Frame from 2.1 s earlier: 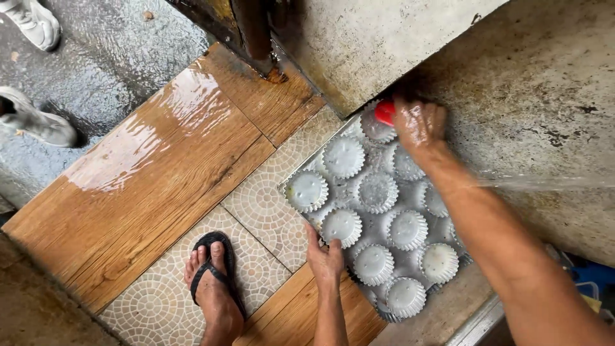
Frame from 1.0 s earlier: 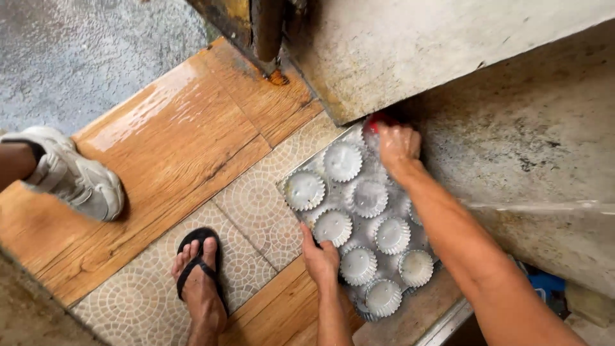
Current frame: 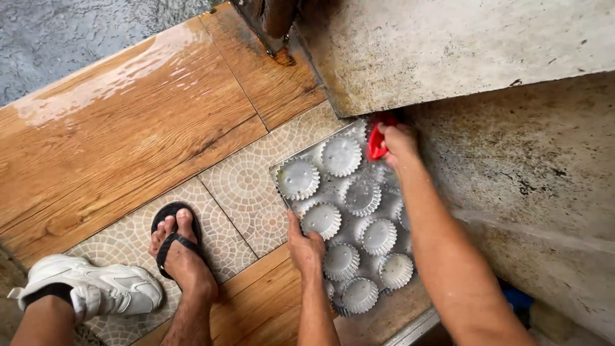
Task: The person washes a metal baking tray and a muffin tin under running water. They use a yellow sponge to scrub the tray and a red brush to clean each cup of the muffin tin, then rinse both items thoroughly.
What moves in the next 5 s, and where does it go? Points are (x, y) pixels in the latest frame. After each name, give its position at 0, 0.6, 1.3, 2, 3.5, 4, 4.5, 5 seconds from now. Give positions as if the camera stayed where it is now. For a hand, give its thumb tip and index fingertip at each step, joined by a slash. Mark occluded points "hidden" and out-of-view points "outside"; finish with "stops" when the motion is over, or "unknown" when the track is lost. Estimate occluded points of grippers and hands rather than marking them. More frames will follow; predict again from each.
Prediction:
red scrub brush: (379, 139) (389, 139) (381, 146) (385, 135) (341, 178) (331, 166) (357, 147) (370, 149)
right hand: (377, 125)/(379, 131) (381, 137)/(386, 132) (379, 143)/(384, 144) (389, 149)/(390, 146) (341, 182)/(344, 175) (333, 150)/(332, 157) (353, 158)/(348, 154) (368, 167)/(369, 163)

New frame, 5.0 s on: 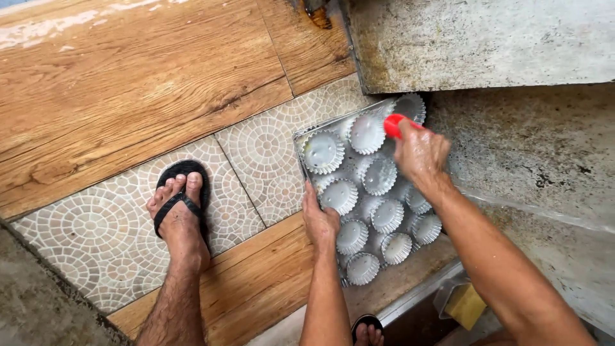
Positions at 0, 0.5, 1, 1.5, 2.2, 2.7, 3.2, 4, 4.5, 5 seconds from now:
red scrub brush: (401, 127) (374, 125) (368, 144) (365, 153) (331, 166) (312, 176) (321, 165) (316, 172) (321, 163) (316, 178)
right hand: (396, 145)/(398, 141) (374, 138)/(372, 137) (369, 132)/(371, 136) (363, 147)/(365, 143) (322, 168)/(326, 164) (310, 156)/(312, 164) (311, 157)/(316, 161) (313, 153)/(315, 162) (315, 148)/(318, 151) (312, 155)/(316, 159)

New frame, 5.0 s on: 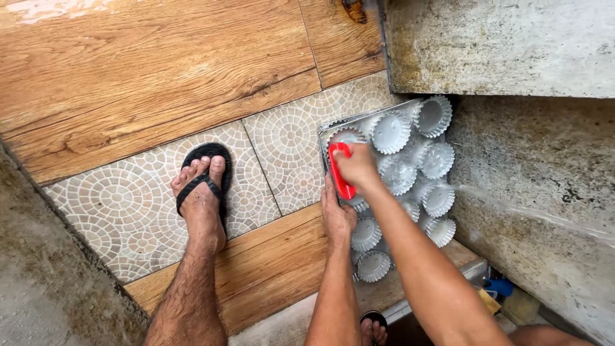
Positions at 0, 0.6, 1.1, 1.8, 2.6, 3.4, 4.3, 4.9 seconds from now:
red scrub brush: (340, 170) (358, 129) (366, 139) (345, 166) (350, 162) (348, 158) (337, 159) (348, 159)
right hand: (340, 147)/(343, 152) (345, 147)/(346, 150) (348, 148)/(347, 150) (341, 155)/(344, 152) (348, 163)/(349, 163) (346, 155)/(349, 154) (346, 145)/(345, 147) (350, 145)/(351, 145)

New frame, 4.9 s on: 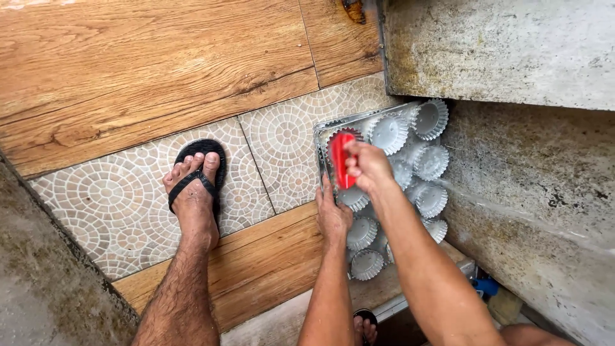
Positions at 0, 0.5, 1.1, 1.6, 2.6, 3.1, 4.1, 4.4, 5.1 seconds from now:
red scrub brush: (343, 160) (341, 160) (399, 151) (482, 215) (430, 265) (432, 267) (429, 250) (420, 307) (409, 328)
left hand: (340, 205)/(326, 173) (341, 206)/(327, 174) (344, 206)/(328, 178) (344, 197)/(325, 183) (330, 188)/(319, 196) (341, 194)/(320, 192) (461, 207)/(439, 219) (554, 206)/(538, 211) (338, 229)/(339, 230)
right hand: (345, 146)/(346, 146) (343, 154)/(340, 151) (393, 154)/(396, 156) (504, 229)/(497, 218) (451, 264)/(442, 269) (450, 263)/(444, 274) (442, 259)/(444, 253) (436, 321)/(431, 321) outside/(607, 233)

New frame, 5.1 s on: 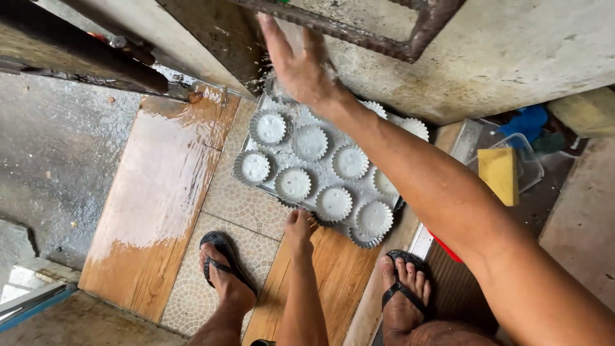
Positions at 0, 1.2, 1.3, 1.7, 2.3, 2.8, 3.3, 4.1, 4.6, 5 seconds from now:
yellow sponge: (498, 175) (465, 154) (398, 156) (263, 147) (284, 156) (282, 156) (294, 164) (320, 176) (313, 185) (316, 194)
left hand: (303, 214)/(304, 213) (283, 101)/(303, 119) (279, 137)/(301, 146) (277, 205)/(283, 208) (286, 193)/(284, 192) stops
right hand: (266, 29)/(274, 67) (472, 153)/(463, 135) (397, 139)/(387, 125) (270, 151)/(258, 140) (291, 158)/(288, 158) (288, 161)/(287, 162) (300, 166)/(299, 164) (325, 167)/(324, 169) (320, 173)/(320, 178) (295, 204)/(298, 210)

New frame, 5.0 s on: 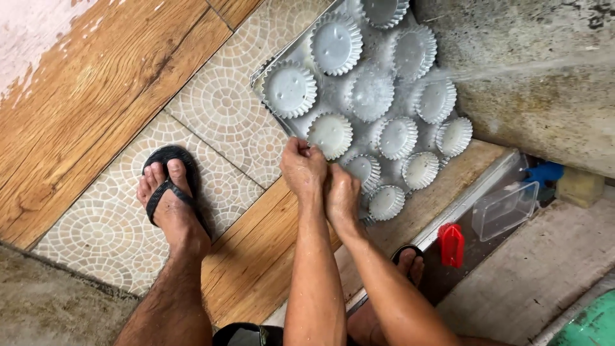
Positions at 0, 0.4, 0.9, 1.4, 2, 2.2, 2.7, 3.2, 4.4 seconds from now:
metal muffin tin with fluted cups: (380, 113) (382, 111) (379, 110) (379, 110) (378, 114) (384, 114) (382, 114) (380, 113) (396, 83)
yellow sponge: (360, 165) (366, 181) (371, 137) (364, 144) (386, 169) (397, 173) (379, 152) (346, 194) (488, 92)
left hand: (314, 150)/(312, 149) (307, 138)/(312, 145) (315, 124)/(322, 126) (311, 144)/(308, 141) (311, 145)/(307, 145) (313, 146)/(309, 146) (312, 147)/(307, 147) (313, 148)/(302, 144) (371, 144)/(336, 130)
right hand: (334, 167)/(325, 173) (372, 162)/(373, 158) (372, 141)/(374, 117) (364, 155)/(363, 153) (388, 175)/(386, 173) (397, 178)/(397, 177) (383, 167)/(379, 140) (358, 205)/(346, 190) (481, 96)/(502, 83)

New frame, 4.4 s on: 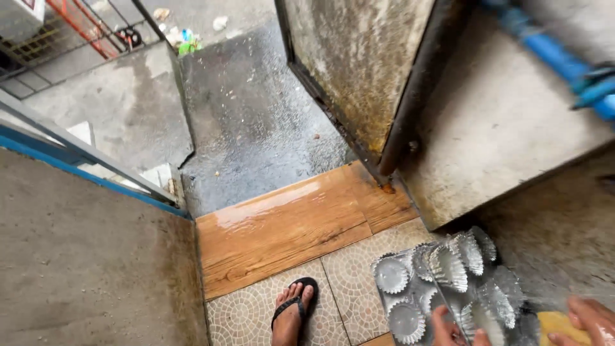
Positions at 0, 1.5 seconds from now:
metal muffin tin with fluted cups: (476, 293) outside
yellow sponge: (562, 330) outside
left hand: (449, 323)/(424, 307) (450, 337)/(443, 310)
right hand: (556, 331)/(575, 326) outside

